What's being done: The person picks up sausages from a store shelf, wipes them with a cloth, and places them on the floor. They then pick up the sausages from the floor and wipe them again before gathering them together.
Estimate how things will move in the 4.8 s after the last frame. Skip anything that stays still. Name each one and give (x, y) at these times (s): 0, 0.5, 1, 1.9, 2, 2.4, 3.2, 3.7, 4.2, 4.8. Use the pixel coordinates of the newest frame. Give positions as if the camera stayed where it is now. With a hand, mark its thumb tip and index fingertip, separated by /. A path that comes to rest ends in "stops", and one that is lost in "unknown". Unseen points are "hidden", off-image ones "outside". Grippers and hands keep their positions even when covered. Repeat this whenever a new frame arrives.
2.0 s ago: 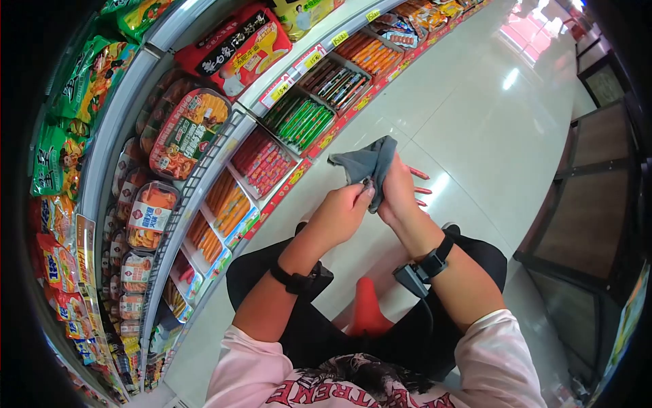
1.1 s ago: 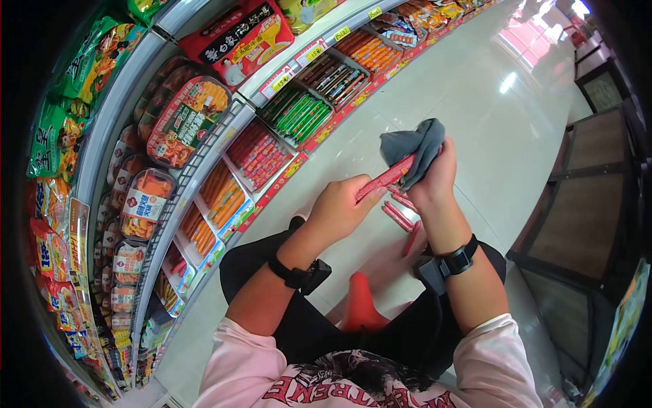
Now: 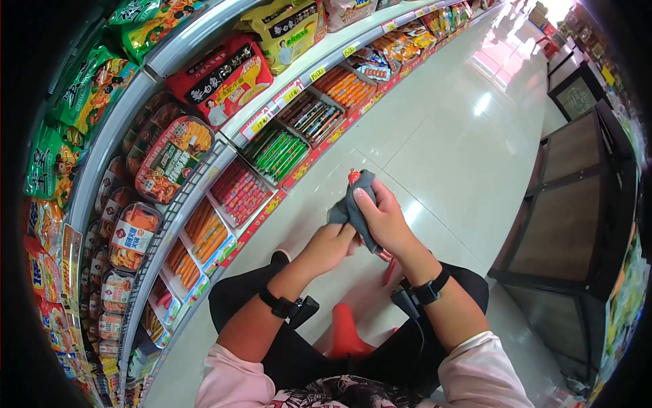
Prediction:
gray cloth: (357, 207) (339, 212) (351, 219) (377, 205) (374, 207) (357, 228) (351, 247) (369, 272) (384, 293) (413, 270)
red-wrapped sausage: (354, 189) (334, 197) (314, 206) (346, 215) (345, 220) (286, 220) hidden hidden hidden hidden
left hand: (353, 216)/(354, 239) (328, 201)/(325, 228) (286, 182)/(297, 207) (324, 216)/(317, 235) (326, 223)/(315, 237) (282, 215)/(274, 228) (281, 239)/(270, 229) (309, 257)/(302, 248) (335, 262)/(336, 254) (384, 275)/(393, 271)
right hand: (357, 190)/(353, 196) (332, 238)/(345, 217) (344, 208)/(354, 210) (384, 175)/(382, 199) (376, 180)/(379, 201) (355, 201)/(368, 216) (347, 240)/(365, 243) (345, 302)/(351, 299) (362, 314)/(359, 313) (408, 290)/(410, 287)

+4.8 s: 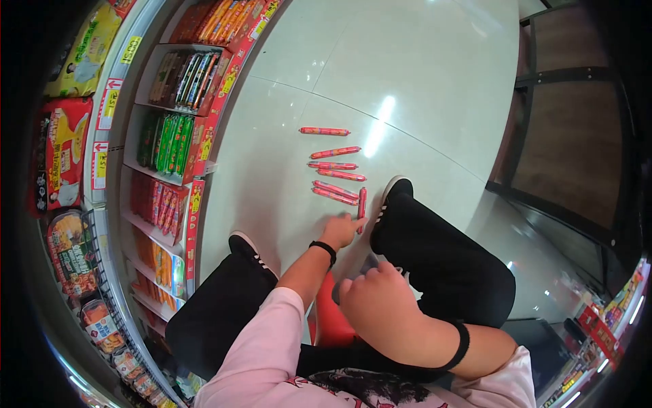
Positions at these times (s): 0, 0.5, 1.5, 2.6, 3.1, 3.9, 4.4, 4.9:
gray cloth: (365, 269) (342, 278) (281, 236) (271, 208) (284, 208) (265, 239) (245, 275) (250, 260)
red-wrapped sausage: (362, 209) (360, 216) (145, 217) (269, 245) (281, 245) (233, 256) (213, 259) (236, 251)
left hand: (353, 229)/(363, 219) (353, 238)/(355, 234) (147, 285)/(150, 273) (263, 281)/(262, 262) (268, 289)/(275, 291) (220, 300)/(214, 293) (197, 279)/(203, 293) (240, 268)/(234, 275)
right hand: (361, 303)/(363, 298) (349, 296)/(359, 290) (325, 165)/(218, 176) (276, 140)/(273, 177) (297, 126)/(273, 156) (233, 207)/(264, 221) (234, 293)/(246, 273) (252, 277)/(252, 256)

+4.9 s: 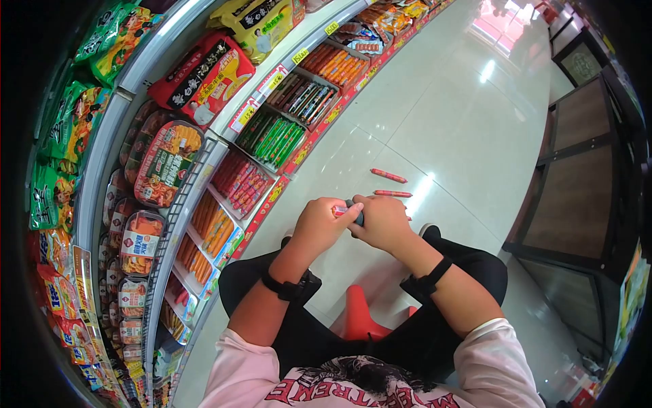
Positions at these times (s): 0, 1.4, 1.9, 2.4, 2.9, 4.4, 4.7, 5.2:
gray cloth: (357, 213) (381, 178) (377, 182) (391, 175) (384, 201) (366, 244) (371, 248) (371, 254)
red-wrapped sausage: (340, 211) (407, 166) (403, 163) (371, 211) (356, 222) (249, 195) hidden hidden
left hand: (359, 207)/(342, 219) (365, 207)/(371, 216) (368, 211)/(372, 205) (362, 220)/(364, 217) (333, 249)/(333, 239) (244, 205)/(241, 198) (254, 195)/(247, 190) (267, 194)/(252, 188)
right hand: (353, 225)/(358, 211) (400, 151)/(384, 161) (388, 157)/(381, 161) (413, 142)/(401, 152) (381, 180)/(391, 191) (368, 249)/(380, 247) (377, 253)/(385, 251) (378, 258)/(383, 256)

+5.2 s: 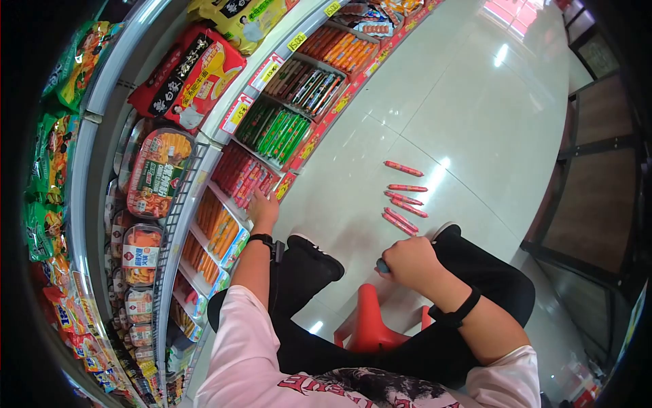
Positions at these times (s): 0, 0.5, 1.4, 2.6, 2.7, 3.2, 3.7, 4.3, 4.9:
gray cloth: (382, 266) (431, 286) (422, 274) (380, 342) (385, 320) (390, 300) (400, 295) (367, 292) (343, 297)
red-wrapped sausage: (398, 224) (398, 224) (376, 243) (350, 347) (362, 332) (386, 321) (382, 324) (362, 296) (315, 319)
left hand: (271, 193)/(256, 187) (371, 246)/(374, 238) (379, 248)/(374, 244) (353, 328)/(373, 328) (365, 322)/(387, 318) (393, 311)/(395, 304) (376, 312)/(375, 313) (349, 305)/(349, 295) (303, 306)/(305, 290)
right hand: (390, 270)/(396, 268) (400, 308)/(399, 310) (402, 301)/(403, 299) (392, 350)/(375, 319) (391, 320)/(377, 300) (411, 283)/(396, 281) (430, 278)/(397, 273) (357, 294)/(359, 277) (336, 307)/(337, 293)

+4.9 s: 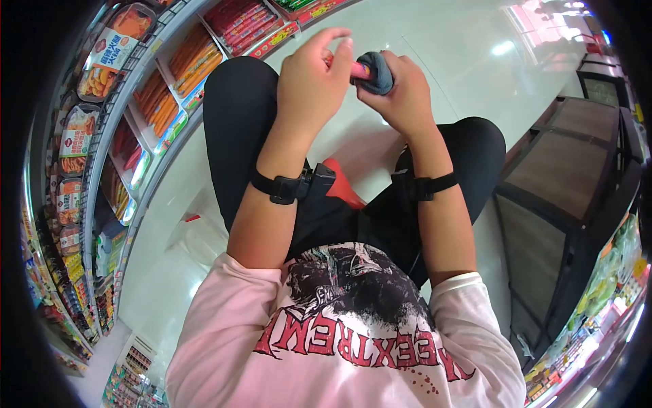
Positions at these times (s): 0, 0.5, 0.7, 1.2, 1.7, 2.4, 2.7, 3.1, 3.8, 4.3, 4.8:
gray cloth: (376, 73) (407, 51) (421, 49) (406, 61) (386, 80) (393, 86) (386, 100) (387, 106) (395, 149) (399, 150) (405, 144)
red-wrapped sausage: (354, 69) (364, 50) (377, 51) (411, 55) (390, 39) (398, 46) (377, 54) (373, 70) (294, 69) (265, 20) hidden
left hand: (351, 43)/(351, 38) (332, 28)/(344, 43) (346, 36)/(355, 58) (369, 49)/(370, 75) (358, 45)/(364, 72) (371, 55)/(364, 74) (372, 53)/(376, 66) (375, 50)/(389, 61) (297, 61)/(299, 63) (264, 26)/(261, 20) (273, 25)/(262, 16)
right hand: (360, 88)/(371, 67) (394, 58)/(417, 35) (402, 56)/(422, 40) (416, 45)/(407, 43) (384, 53)/(379, 57) (393, 58)/(384, 68) (375, 74)/(371, 85) (378, 79)/(374, 88) (391, 148)/(395, 146) (399, 151)/(403, 150) (407, 146)/(410, 144)

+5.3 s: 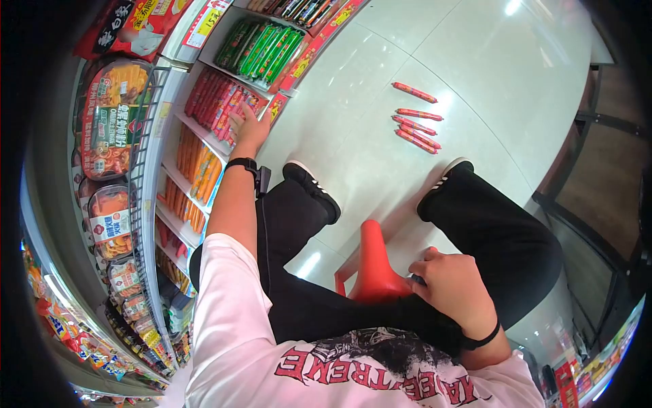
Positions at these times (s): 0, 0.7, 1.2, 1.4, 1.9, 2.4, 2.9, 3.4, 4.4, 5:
gray cloth: (418, 280) (422, 281) (435, 285) (458, 260) (472, 245) (473, 239) (477, 246) (474, 245) (429, 319) (416, 165)
bunch of red-wrapped sausages: (417, 128) (417, 128) (417, 128) (417, 128) (426, 130) (418, 157) (413, 105) (421, 117) (320, 157) (315, 135)
left hand: (269, 110)/(240, 101) (262, 115)/(248, 95) (327, 133)/(327, 118) (386, 160)/(388, 143) (416, 140)/(430, 110) (410, 151)/(413, 144) (404, 104)/(409, 96) (412, 113)/(415, 108) (336, 174)/(338, 158) (329, 187)/(350, 137)
right hand: (418, 283)/(422, 277) (421, 284)/(426, 277) (435, 288)/(439, 279) (445, 284)/(451, 279) (451, 267)/(458, 263) (453, 262)/(461, 257) (456, 270)/(463, 263) (455, 268)/(462, 259) (415, 330)/(416, 294) (358, 208)/(390, 91)

